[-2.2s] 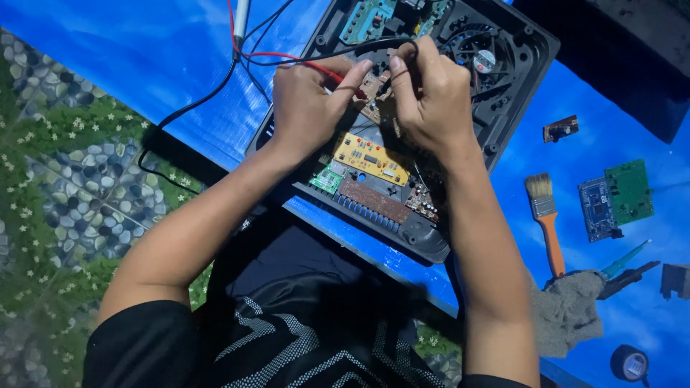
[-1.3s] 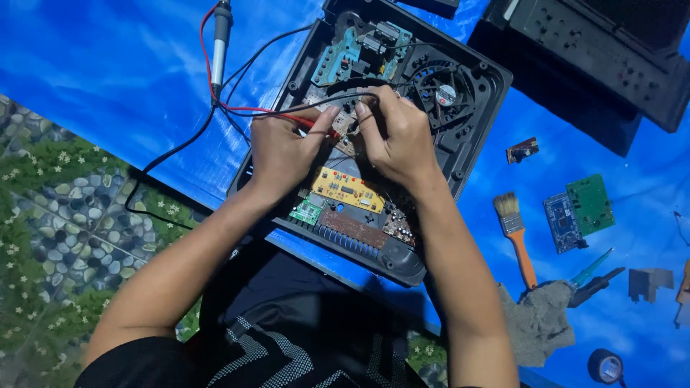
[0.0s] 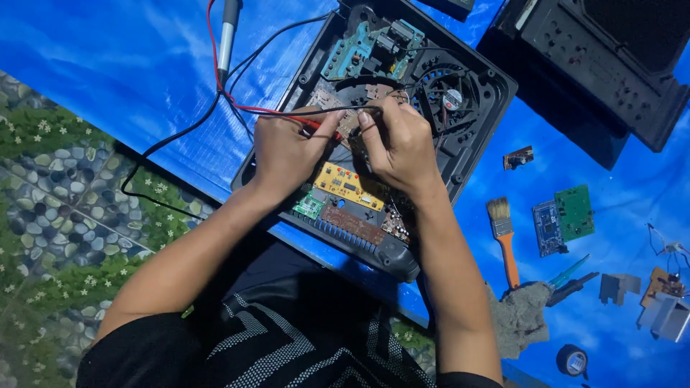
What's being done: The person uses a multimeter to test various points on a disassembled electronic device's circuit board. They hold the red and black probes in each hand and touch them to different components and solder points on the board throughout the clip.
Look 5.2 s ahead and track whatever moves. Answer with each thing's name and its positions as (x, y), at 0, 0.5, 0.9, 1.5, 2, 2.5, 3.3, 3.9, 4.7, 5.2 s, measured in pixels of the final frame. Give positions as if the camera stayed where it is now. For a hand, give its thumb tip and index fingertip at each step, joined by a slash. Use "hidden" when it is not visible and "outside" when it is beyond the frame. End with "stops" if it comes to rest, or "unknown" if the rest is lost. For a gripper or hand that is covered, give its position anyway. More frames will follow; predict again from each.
red multimeter probe: (315, 125) (314, 124) (313, 121) (313, 122) (314, 123) (326, 112) stops
black multimeter probe: (363, 124) (363, 124) (363, 123) (364, 123) (368, 124) (384, 110) (379, 106) stops
left hand: (334, 111)/(331, 128) (333, 108)/(331, 125) (333, 109)/(333, 126) (334, 107)/(333, 124) (335, 107)/(333, 123) (348, 99)/(344, 116) stops
right hand: (364, 114)/(363, 116) (363, 115)/(363, 117) (363, 113)/(363, 115) (362, 114)/(363, 116) (369, 111)/(368, 113) (385, 99)/(386, 98) stops

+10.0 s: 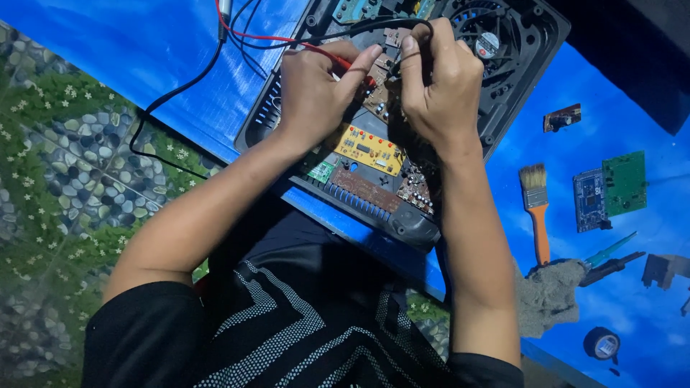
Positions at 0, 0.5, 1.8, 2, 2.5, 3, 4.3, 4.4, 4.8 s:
red multimeter probe: (348, 67) (349, 69) (341, 79) (345, 86) (345, 89) (343, 89) (338, 84) (335, 80) (331, 78)
black multimeter probe: (405, 55) (405, 58) (397, 66) (397, 68) (396, 69) (396, 71) stops
left hand: (373, 52)/(368, 72) (374, 55)/(368, 75) (368, 63)/(364, 75) (374, 71)/(365, 82) (374, 73)/(364, 86) (373, 74)/(364, 84) (364, 67)/(360, 82) (362, 62)/(357, 77) (357, 59)/(351, 66)
right hand: (409, 40)/(410, 38) (410, 44)/(409, 46) (399, 57)/(401, 51) (396, 59)/(398, 50) (395, 60)/(396, 40) (396, 63)/(395, 47) (394, 65)/(397, 42) (394, 63)/(397, 37) (394, 62)/(394, 56)

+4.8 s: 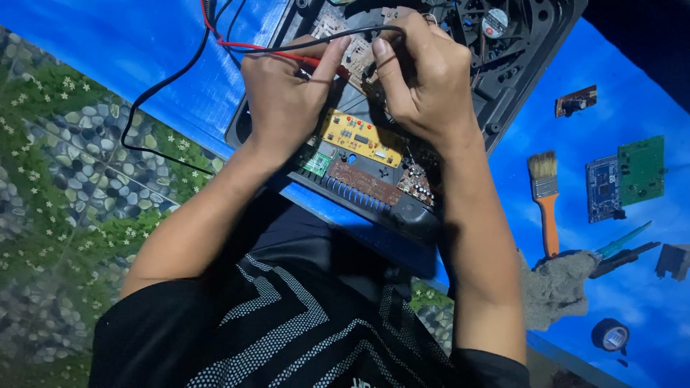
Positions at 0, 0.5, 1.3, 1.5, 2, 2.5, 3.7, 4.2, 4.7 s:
red multimeter probe: (315, 64) (320, 62) (320, 71) (321, 73) (324, 72) (330, 72) (327, 55) stops
left hand: (341, 41)/(336, 49) (347, 41)/(344, 51) (346, 50)/(343, 60) (346, 53)/(346, 65) (351, 54)/(352, 71) (355, 53)/(353, 74) (351, 38)/(351, 58) stops

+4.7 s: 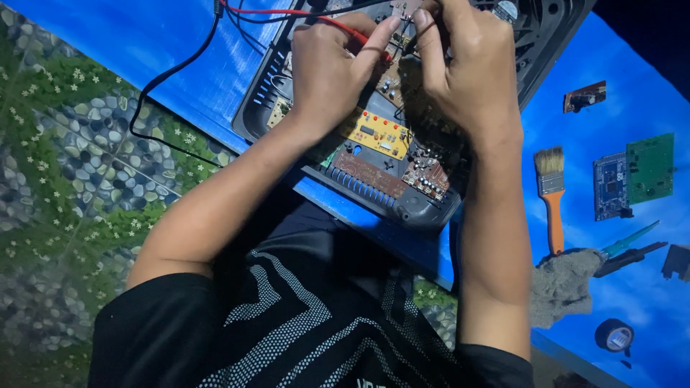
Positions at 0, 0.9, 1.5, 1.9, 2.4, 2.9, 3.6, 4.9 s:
red multimeter probe: (363, 40) (362, 45) (367, 52) (375, 52) (372, 52) (361, 54) (362, 53) (370, 60)
black multimeter probe: (419, 36) (422, 36) (421, 47) (423, 49) (421, 52) (412, 52) (412, 54) (411, 59)
left hand: (390, 23)/(382, 43) (390, 28)/(384, 45) (396, 37)/(394, 48) (406, 40)/(401, 54) (401, 38)/(398, 48) (389, 36)/(382, 56) (391, 38)/(383, 57) (397, 45)/(389, 57)
right hand: (425, 17)/(423, 7) (426, 16)/(426, 9) (424, 26)/(426, 20) (426, 27)/(424, 16) (424, 31)/(424, 19) (418, 29)/(417, 22) (415, 33)/(418, 25) (418, 37)/(420, 26)

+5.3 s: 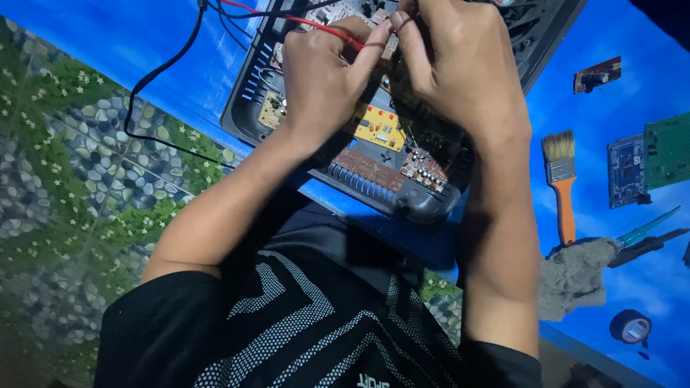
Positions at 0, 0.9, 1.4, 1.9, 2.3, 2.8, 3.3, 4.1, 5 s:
red multimeter probe: (359, 46) (358, 49) (357, 50) (349, 45) (352, 54) (361, 52) (359, 58) (354, 61) (355, 68)
left hand: (385, 27)/(381, 41) (384, 33)/(380, 52) (386, 30)/(378, 57) (377, 24)/(369, 60) (382, 37)/(378, 56) (388, 38)/(375, 53) (384, 44)/(376, 61) (383, 45)/(374, 63) (384, 50)/(377, 73)
right hand: (404, 17)/(408, 9) (404, 19)/(410, 13) (414, 20)/(416, 6) (410, 27)/(417, 21) (411, 29)/(414, 19) (411, 34)/(418, 25) (412, 30)/(415, 20) (406, 41)/(408, 27) (408, 36)/(408, 22)

